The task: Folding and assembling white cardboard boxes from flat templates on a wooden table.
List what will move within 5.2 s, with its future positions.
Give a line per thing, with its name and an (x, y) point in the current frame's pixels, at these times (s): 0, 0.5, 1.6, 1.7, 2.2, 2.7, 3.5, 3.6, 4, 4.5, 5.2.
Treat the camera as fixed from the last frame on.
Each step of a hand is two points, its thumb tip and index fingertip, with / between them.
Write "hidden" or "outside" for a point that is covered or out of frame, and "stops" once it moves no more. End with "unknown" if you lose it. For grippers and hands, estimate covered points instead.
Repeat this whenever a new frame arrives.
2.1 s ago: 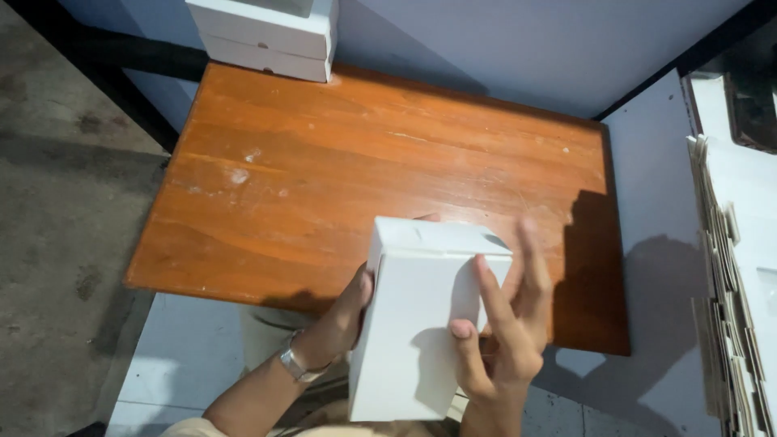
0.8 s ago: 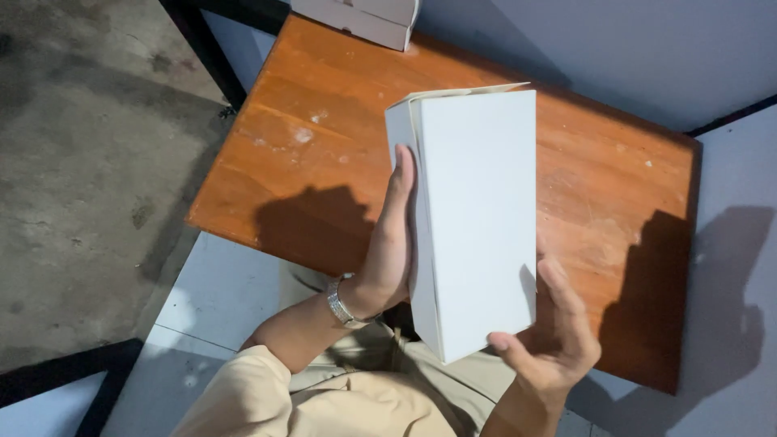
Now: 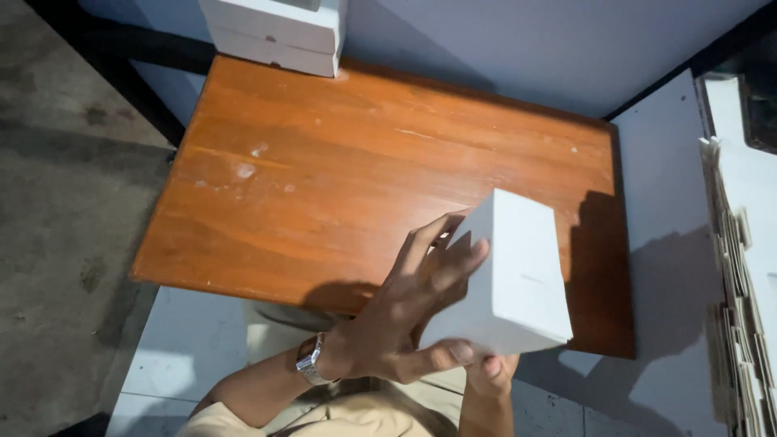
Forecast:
white cardboard box with window: (504, 277) (467, 279) (490, 235) (504, 225) outside outside outside outside stops
left hand: (469, 350)/(476, 251) (466, 277)/(474, 213) (469, 326)/(459, 202) (473, 357)/(456, 201) (297, 38)/outside (299, 7)/outside (290, 2)/outside (291, 44)/(260, 0) (284, 63)/(263, 23) (287, 68)/(269, 27) (297, 81)/(283, 59)
right hand: (511, 328)/(522, 313) (526, 266)/(482, 224) (506, 279)/(492, 237) (486, 279)/(502, 238) (531, 273)/(503, 275) (510, 273)/(487, 280) outside outside outside outside outside

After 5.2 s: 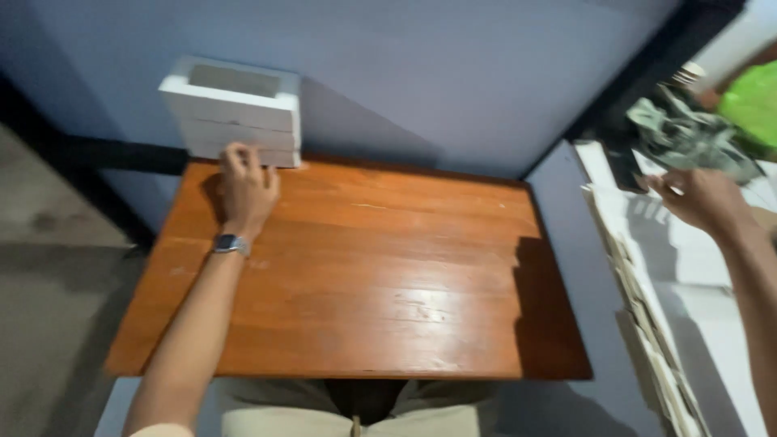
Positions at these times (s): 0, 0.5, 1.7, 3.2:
left hand: (270, 168)/(257, 152) (284, 178)/(281, 182) stops
right hand: (652, 182)/(661, 193) (640, 152)/(657, 158) (623, 280)/(630, 262) (656, 289)/(640, 243)

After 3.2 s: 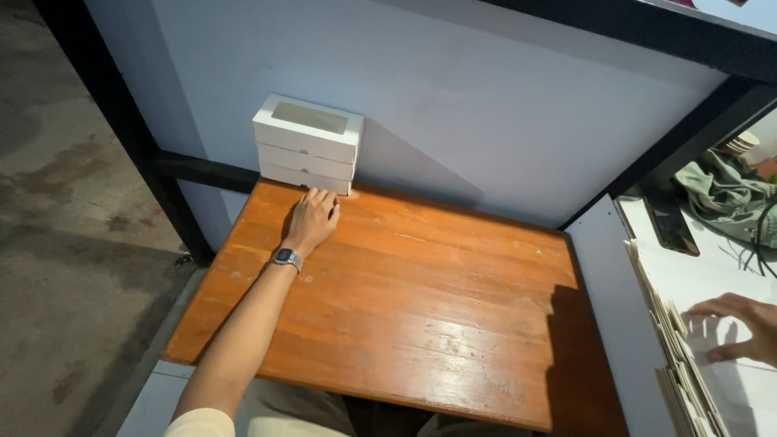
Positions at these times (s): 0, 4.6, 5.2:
flat white box template with window: (726, 352) hidden (395, 320)
left hand: (336, 204)/(335, 204) (476, 230)/(489, 237) (389, 247)/(391, 243)

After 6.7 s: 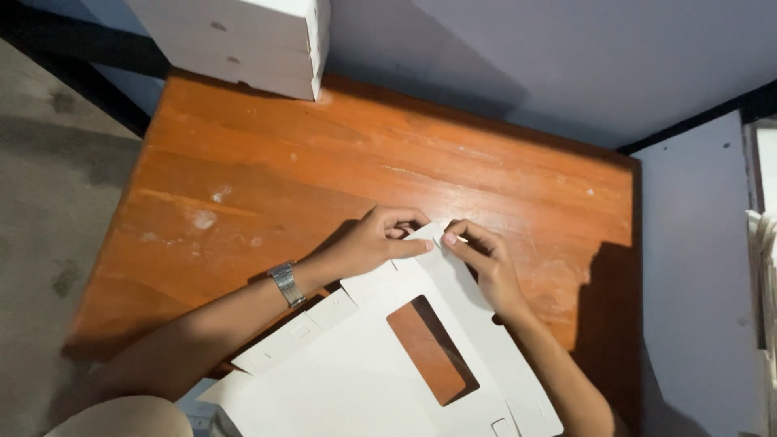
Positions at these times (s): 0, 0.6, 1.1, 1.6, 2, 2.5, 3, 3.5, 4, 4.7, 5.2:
flat white box template with window: (388, 367) (380, 364) (375, 366) (379, 372) (386, 366) (370, 361) (373, 339) (363, 324) (360, 324) (371, 323) (364, 344)
left hand: (424, 250)/(430, 238) (428, 251)/(431, 244) (427, 257)/(427, 253) (435, 253)/(432, 245) (434, 255)/(435, 246) (432, 242)/(437, 237) (403, 241)/(412, 233) (408, 248)/(401, 251) (417, 266)/(407, 257) (418, 258)/(409, 260) (408, 264)/(403, 269)
right hand: (447, 237)/(444, 249) (444, 241)/(441, 253) (437, 240)/(435, 255) (444, 233)/(441, 244) (446, 232)/(442, 249) (449, 234)/(441, 231) (468, 216)/(464, 210) (462, 225)/(452, 220) (428, 246)/(426, 252) (427, 251)/(427, 260) (425, 258)/(420, 268)

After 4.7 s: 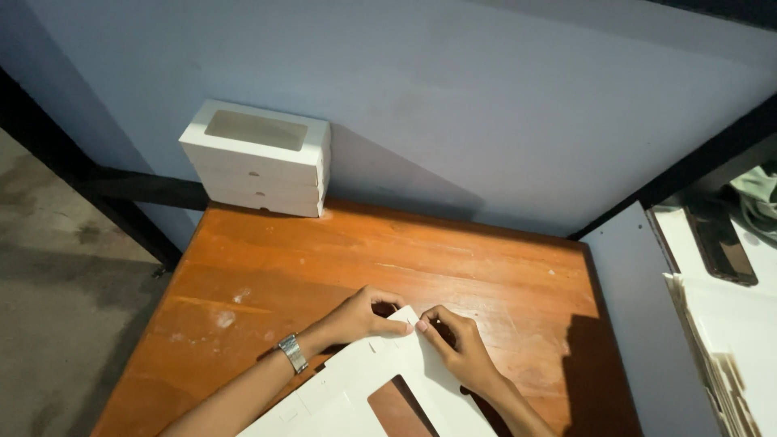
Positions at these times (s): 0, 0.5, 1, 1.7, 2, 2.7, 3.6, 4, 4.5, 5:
flat white box template with window: (376, 396) (371, 417) (369, 429) outside outside outside outside outside (383, 429) (381, 429)
left hand: (412, 328)/(405, 331) (405, 334)/(401, 338) (414, 337)/(414, 330) (419, 337)/(423, 323) (420, 335)/(425, 324) (421, 333)/(424, 326) (420, 328)/(423, 323) (417, 326)/(419, 321) (402, 315)/(408, 327) (408, 313)/(415, 326)
right hand: (421, 325)/(422, 334) (419, 330)/(416, 340) (427, 321)/(425, 333) (434, 315)/(434, 330) (435, 313)/(436, 329) (437, 313)/(437, 331) (435, 311)/(435, 330) (429, 312)/(435, 320) (444, 300)/(451, 318) (444, 298)/(449, 316)

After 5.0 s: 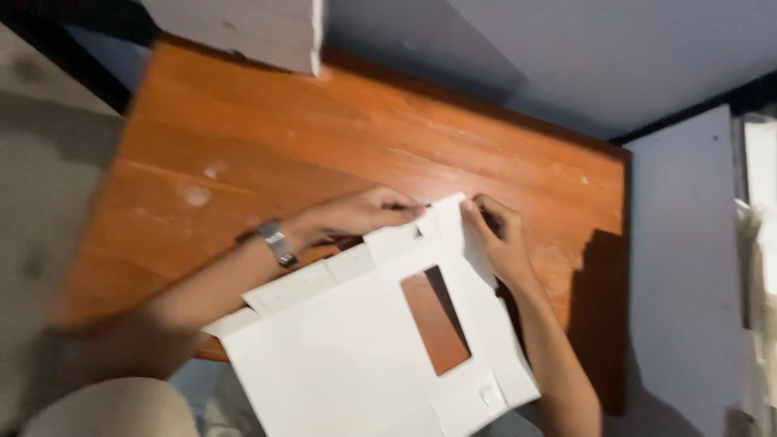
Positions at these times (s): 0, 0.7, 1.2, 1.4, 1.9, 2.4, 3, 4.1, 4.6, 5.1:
flat white box template with window: (379, 334) (376, 340) (394, 331) (413, 316) (403, 300) (447, 311) (455, 310) (449, 306) (445, 307) (460, 309)
left hand: (424, 222)/(427, 235) (415, 243)/(414, 236) (387, 213)/(398, 218) (384, 233)/(389, 229) (394, 201)/(398, 200) (424, 234)/(431, 221) (433, 246)/(445, 233) (414, 246)/(424, 234) (412, 239)/(424, 231) (426, 246)/(436, 235)
right hand: (463, 206)/(464, 226) (452, 223)/(449, 239) (496, 202)/(493, 219) (510, 197)/(508, 207) (532, 215)/(535, 192) (447, 252)/(443, 242) (449, 253)/(460, 237) (438, 244)/(438, 236) (447, 251)/(431, 238) (441, 237)/(443, 236)

